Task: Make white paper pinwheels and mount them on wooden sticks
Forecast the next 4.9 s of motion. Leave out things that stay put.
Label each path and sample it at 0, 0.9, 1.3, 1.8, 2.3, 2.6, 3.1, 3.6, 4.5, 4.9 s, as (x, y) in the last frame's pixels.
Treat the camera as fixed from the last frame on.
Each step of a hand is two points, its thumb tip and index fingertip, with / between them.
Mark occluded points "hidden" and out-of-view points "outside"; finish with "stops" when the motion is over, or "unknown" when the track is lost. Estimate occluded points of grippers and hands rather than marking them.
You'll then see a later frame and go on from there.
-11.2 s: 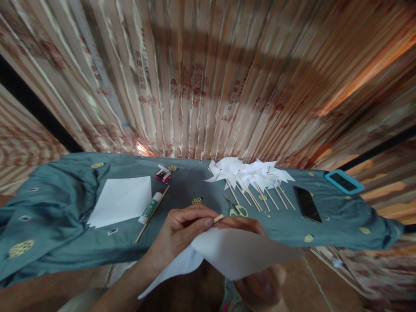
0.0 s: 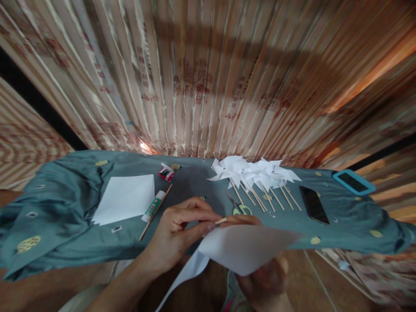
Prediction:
white paper pinwheel: hidden (202, 221) (198, 223) (195, 227) (195, 226) (198, 226) (203, 230) (190, 234) (185, 231) (186, 232)
wooden stick: (219, 222) hidden hidden hidden hidden hidden (193, 229) (157, 296) (171, 288) (171, 288)
left hand: (216, 223)/(225, 222) (200, 221)/(202, 217) (199, 221)/(199, 219) (195, 223)/(194, 220) (193, 221)/(191, 220) (197, 222)/(195, 219) (197, 235)/(200, 239) (186, 245)/(189, 248) (183, 249)/(185, 254) unknown

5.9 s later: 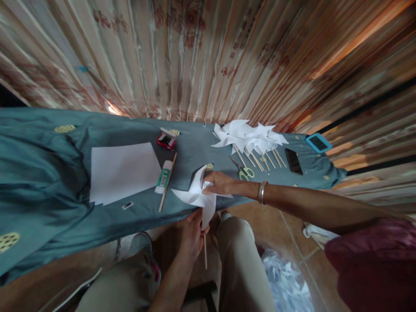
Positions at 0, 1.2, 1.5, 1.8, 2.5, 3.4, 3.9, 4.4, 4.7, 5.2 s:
white paper pinwheel: (201, 196) (202, 191) (204, 196) (214, 194) (235, 179) (229, 182) (232, 179) (240, 196) stops
wooden stick: (205, 241) (204, 239) (208, 246) (213, 245) hidden hidden hidden (233, 183) (229, 182) (233, 182)
left hand: (210, 208)/(206, 218) (208, 207)/(207, 215) (212, 211)/(211, 218) (220, 209)/(220, 209) (237, 196)/(234, 205) (231, 187)/(222, 202) (230, 189)/(228, 200) (226, 188)/(227, 191) (230, 191)/(233, 192) (239, 190)/(238, 189)
right hand: (205, 192)/(204, 194) (203, 193)/(206, 194) (207, 195)/(209, 196) (217, 192)/(220, 194) (240, 177)/(234, 176) (234, 177)/(231, 178) (236, 176)/(230, 175) (253, 191)/(246, 188) (256, 197)/(248, 184) (258, 196)/(248, 184)

